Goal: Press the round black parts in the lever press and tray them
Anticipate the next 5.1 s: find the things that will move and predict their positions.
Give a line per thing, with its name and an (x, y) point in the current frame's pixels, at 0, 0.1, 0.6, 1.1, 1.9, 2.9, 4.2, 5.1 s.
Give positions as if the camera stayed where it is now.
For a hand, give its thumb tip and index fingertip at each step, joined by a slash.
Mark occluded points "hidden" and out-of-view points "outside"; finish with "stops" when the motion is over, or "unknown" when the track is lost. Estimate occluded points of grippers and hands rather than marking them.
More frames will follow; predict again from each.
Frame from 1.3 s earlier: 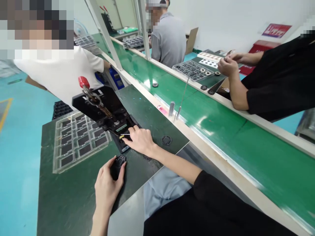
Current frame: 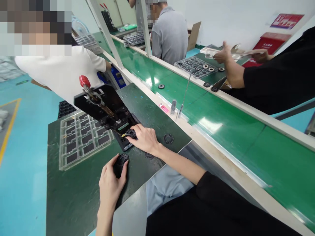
round black part: (122, 159) (122, 160) (84, 152) (88, 149) stops
round black part: (132, 134) (132, 134) (108, 145) (105, 139) stops
thin metal pick tool: (130, 134) (130, 134) hidden hidden (140, 122) (140, 124) (156, 138) (154, 139)
left hand: (124, 162)/(116, 155) (125, 163)/(117, 155) (88, 152)/(76, 150) (96, 158)/(94, 153) (152, 160)/(155, 149) (150, 158)/(148, 146) (156, 157)/(145, 145) (156, 155)/(144, 149)
right hand: (125, 137)/(128, 130) (125, 137)/(128, 130) (102, 154)/(105, 144) (115, 145)/(118, 145) (132, 128)/(133, 131) (133, 130)/(133, 133) (149, 145)/(150, 149) (146, 146)/(149, 149)

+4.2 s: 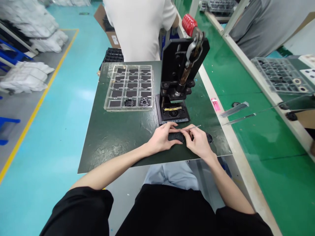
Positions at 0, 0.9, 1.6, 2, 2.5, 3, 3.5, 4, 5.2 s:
round black part: (176, 136) (176, 137) (177, 137) (177, 136) (177, 136) (176, 137) (176, 136) (170, 112) (171, 111)
round black part: (236, 105) (236, 105) (236, 105) (236, 105) (236, 105) (236, 105) (236, 105) (254, 141) (251, 158)
thin metal pick tool: (192, 128) (190, 128) (194, 124) (192, 128) (192, 128) (188, 131) (307, 157) hidden hidden
left hand: (180, 144)/(175, 128) (179, 143)/(173, 131) (180, 144)/(174, 131) (180, 143)/(174, 131) (180, 143)/(174, 131) (179, 142)/(173, 131) (178, 142)/(170, 131) (172, 116)/(165, 108) (171, 116)/(165, 106)
right hand: (181, 131)/(179, 134) (179, 130)/(179, 133) (195, 128)/(188, 118) (191, 130)/(183, 127) (189, 130)/(188, 120) (182, 132)/(181, 137) (281, 148)/(280, 141) (241, 138)/(250, 134) (241, 156)/(248, 151)

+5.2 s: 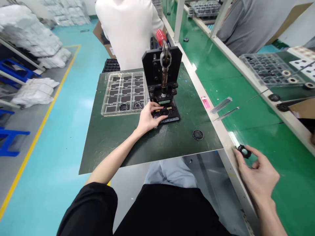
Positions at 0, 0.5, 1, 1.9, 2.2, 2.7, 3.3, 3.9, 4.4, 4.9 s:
red-handled press lever: (161, 37) (161, 37) (175, 25) (160, 37) stops
round black part: (163, 112) (165, 113) (165, 113) (165, 113) (165, 113) (163, 112) (111, 108) stops
round black part: (244, 151) (201, 148) (179, 140) (178, 140) (178, 139) (179, 139) (175, 143) (174, 140) (170, 139) (170, 139)
thin metal pick tool: hidden hidden hidden hidden hidden hidden hidden (176, 106) (173, 106) (189, 126)
left hand: (164, 116)/(157, 108) (134, 65)/(125, 63) (180, 28)/(178, 10) (146, 27)/(148, 42) (157, 111)/(151, 113) (158, 113)/(155, 116) (105, 107)/(102, 109) (179, 145)/(176, 134) (176, 148)/(174, 135) (175, 147)/(172, 133)
right hand: (233, 150)/(242, 145) (194, 151)/(199, 142) (171, 142)/(173, 134) (171, 142)/(173, 132) (173, 141)/(175, 132) (178, 141)/(176, 133) (172, 146)/(168, 139) (167, 106)/(166, 111) (165, 108)/(165, 111) (178, 129)/(179, 134)

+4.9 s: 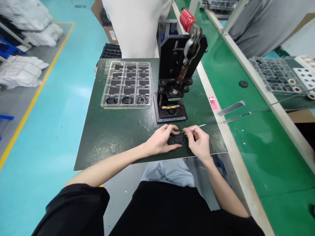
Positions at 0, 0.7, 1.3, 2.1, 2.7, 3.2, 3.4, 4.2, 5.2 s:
round black part: (177, 139) (176, 139) (175, 139) (177, 138) (176, 138) (176, 138) (176, 138) (175, 139) (172, 109)
thin metal pick tool: (196, 127) (192, 130) (187, 132) (187, 127) (188, 131) (189, 130) (189, 130) (186, 132) (228, 138)
left hand: (179, 146)/(176, 131) (179, 147)/(175, 129) (179, 146)/(174, 130) (179, 148)/(174, 129) (179, 147)/(174, 128) (180, 147)/(174, 127) (179, 147)/(174, 127) (179, 146)/(174, 128) (171, 115)/(163, 102)
right hand: (184, 128)/(183, 133) (182, 132)/(180, 136) (180, 133)/(179, 138) (191, 132)/(185, 125) (187, 133)/(182, 132) (185, 134)/(191, 125) (184, 134)/(185, 129) (179, 135)/(178, 139) (220, 135)/(216, 129)

